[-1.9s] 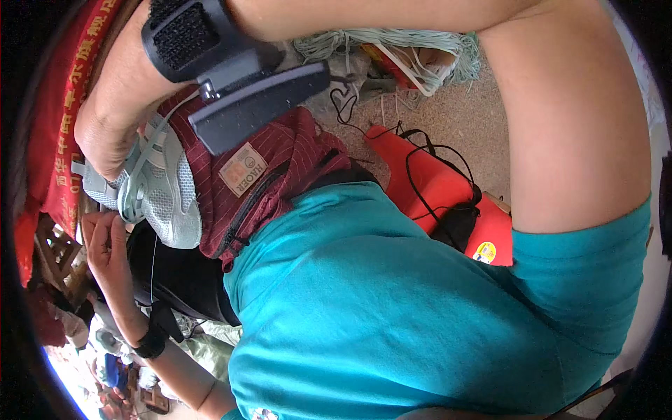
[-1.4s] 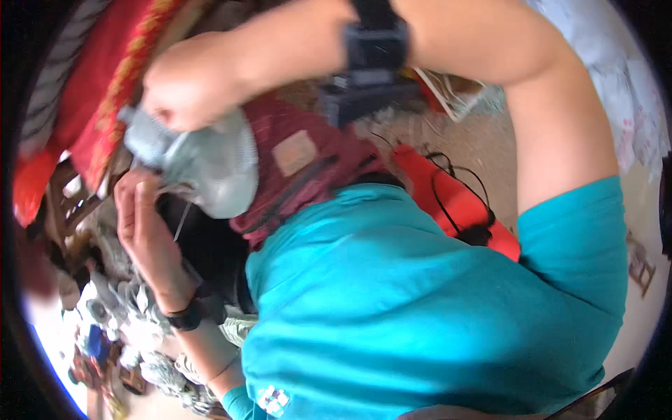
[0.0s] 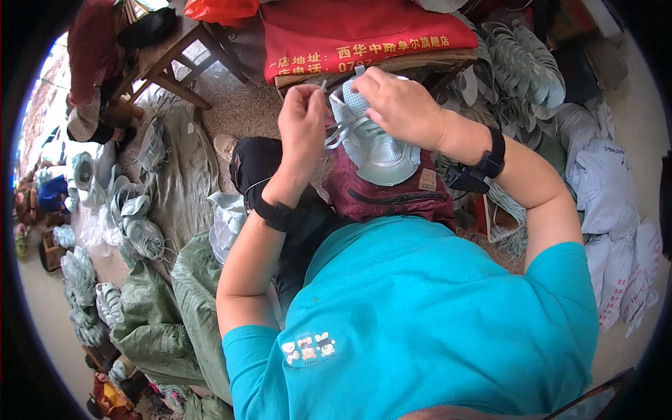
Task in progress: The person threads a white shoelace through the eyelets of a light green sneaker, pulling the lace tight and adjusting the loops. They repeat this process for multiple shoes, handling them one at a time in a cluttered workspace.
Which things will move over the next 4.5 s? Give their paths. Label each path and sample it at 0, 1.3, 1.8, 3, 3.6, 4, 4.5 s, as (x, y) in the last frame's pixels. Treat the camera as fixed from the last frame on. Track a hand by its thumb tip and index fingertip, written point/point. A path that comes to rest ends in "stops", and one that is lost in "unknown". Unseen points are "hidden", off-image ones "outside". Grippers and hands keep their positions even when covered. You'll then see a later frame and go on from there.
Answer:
pale flat shoelace: (349, 128) (378, 121) (382, 123) (372, 122) (368, 117) stops
left hand: (321, 92)/(322, 94) (366, 111)/(363, 103) (355, 106)/(351, 100) (354, 103)/(348, 92) (257, 128)/(259, 118) (244, 120)/(247, 111) (268, 121)/(270, 114)
right hand: (373, 106)/(363, 89) (393, 108)/(393, 98) (409, 94)/(418, 94) (388, 127)/(394, 115) (412, 127)/(403, 134) (387, 108)/(391, 101) (392, 120)/(395, 112)

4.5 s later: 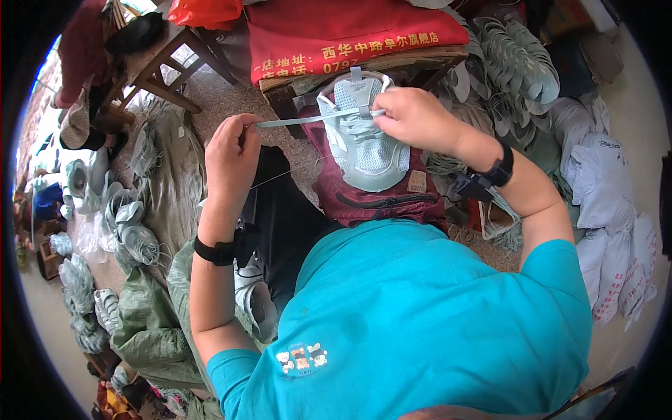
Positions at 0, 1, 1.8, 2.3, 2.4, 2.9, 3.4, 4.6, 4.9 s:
left hand: (253, 126)/(255, 120) (222, 108)/(228, 109) (173, 139)/(172, 125) (140, 159)/(140, 150) (152, 146)/(151, 137) (328, 111)/(327, 110) (327, 120)/(320, 123) (338, 90)/(332, 103) (361, 60)/(360, 64)
right hand: (380, 120)/(382, 112) (381, 102)/(383, 95) (405, 71)/(395, 71) (535, 83)/(532, 78) (530, 85)/(525, 81) (389, 112)/(393, 107) (453, 106)/(452, 105) (393, 104)/(388, 91) (398, 103)/(385, 83)

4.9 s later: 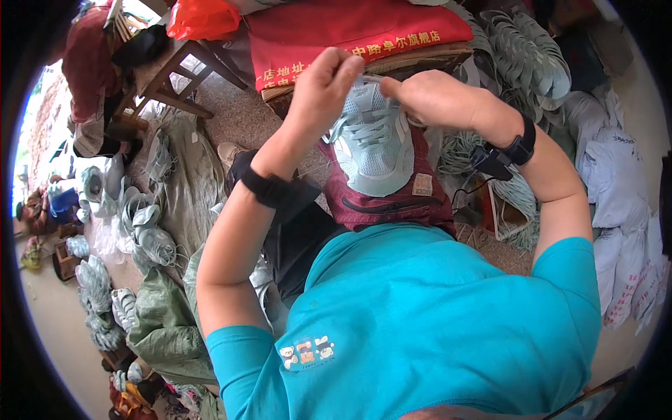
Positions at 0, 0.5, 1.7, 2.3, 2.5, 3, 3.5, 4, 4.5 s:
pale flat shoelace: (365, 128) (382, 126) (368, 118) (365, 120) (365, 118) (366, 118) (367, 118) (378, 114) hidden
left hand: (360, 66)/(360, 69) (391, 103)/(390, 98) (260, 111)/(262, 117) (325, 114)/(323, 113) (331, 116)/(326, 111) (328, 117)/(331, 103) (338, 108)/(331, 109) (221, 153)/(225, 148) (194, 205)/(189, 198)
right hand: (403, 106)/(388, 87) (404, 108)/(405, 92) (410, 93)/(408, 96) (393, 100)/(396, 96) (394, 94)/(395, 86) (406, 99)/(395, 92) (402, 99)/(399, 96) (388, 69)/(396, 74) (302, 124)/(307, 122)

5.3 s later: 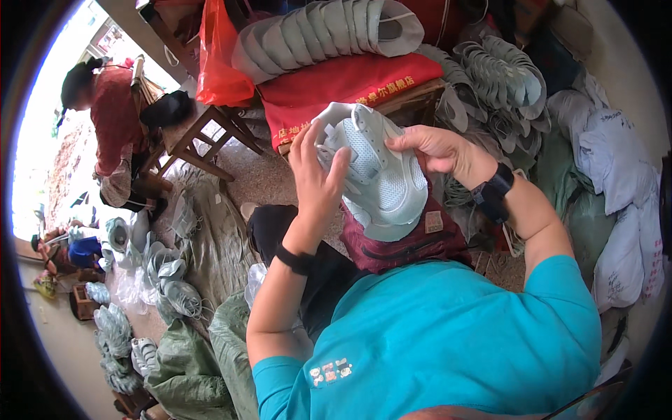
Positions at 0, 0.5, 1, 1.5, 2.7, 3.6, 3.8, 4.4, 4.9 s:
light green sneaker upper: (375, 173) (378, 173) (374, 172) (369, 172) (378, 159) (375, 166) stops
left hand: (352, 156)/(320, 125) (368, 142)/(355, 119) (361, 141)/(346, 126) (353, 145)/(337, 131) (386, 193)/(388, 191) (386, 195)/(379, 172) (387, 197)/(377, 174) (391, 196)/(376, 177) (374, 180)/(373, 174)
right hand: (388, 138)/(375, 146) (388, 136)/(381, 117) (489, 198)/(493, 199) (475, 193)/(479, 196) (409, 166)/(401, 153) (398, 169)/(401, 165) (396, 171)/(395, 165) (389, 171)/(393, 166) (386, 166)/(386, 166)

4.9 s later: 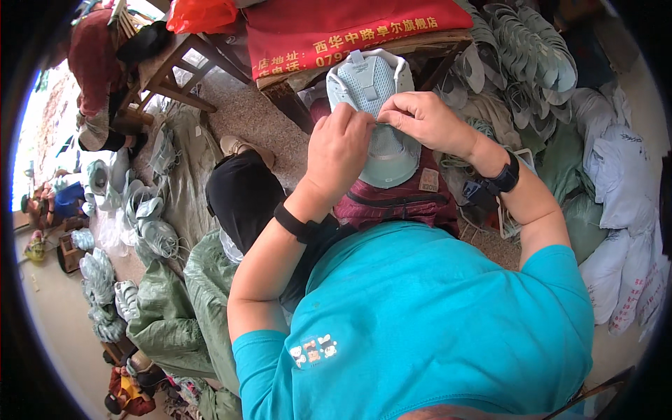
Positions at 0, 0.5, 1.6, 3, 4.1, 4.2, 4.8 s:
pale flat shoelace: (378, 123) (362, 127) (372, 122) (375, 119) (385, 113) (385, 112) (376, 108)
left hand: (369, 131)/(368, 123) (140, 249)/(140, 245) (353, 127)/(358, 145) (355, 132)/(356, 113) (371, 77)/(376, 88) (368, 73)/(376, 83) (345, 53)/(364, 53)
right hand: (386, 117)/(385, 117) (434, 135)/(436, 133) (484, 141)/(480, 142) (399, 116)/(398, 107) (396, 113)/(404, 105) (394, 111)/(402, 105) (369, 46)/(360, 58)

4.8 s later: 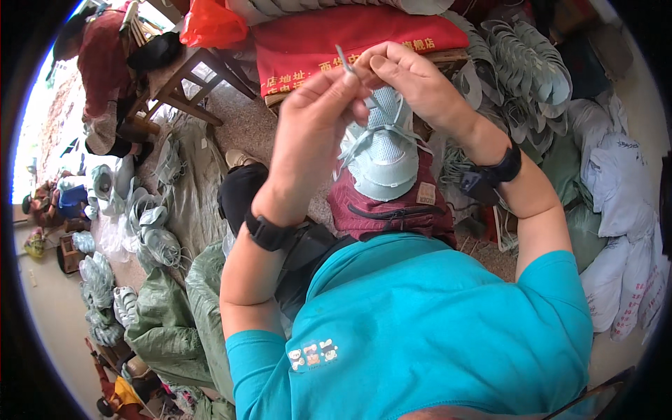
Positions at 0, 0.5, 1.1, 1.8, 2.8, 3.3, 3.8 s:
pale flat shoelace: (376, 127) (378, 131) (454, 145) (355, 113) (321, 126) (340, 112) (351, 114)
left hand: (348, 76)/(365, 76) (276, 37)/(299, 13) (434, 217)/(416, 247) (280, 48)/(303, 83) (215, 99)/(223, 109) (243, 62)/(262, 88) (266, 47)/(289, 77)
right hand: (370, 69)/(362, 80) (354, 78)/(346, 97) outside (388, 130)/(393, 120) (354, 110)/(350, 105) (379, 135)/(380, 118) (399, 136)/(400, 129)

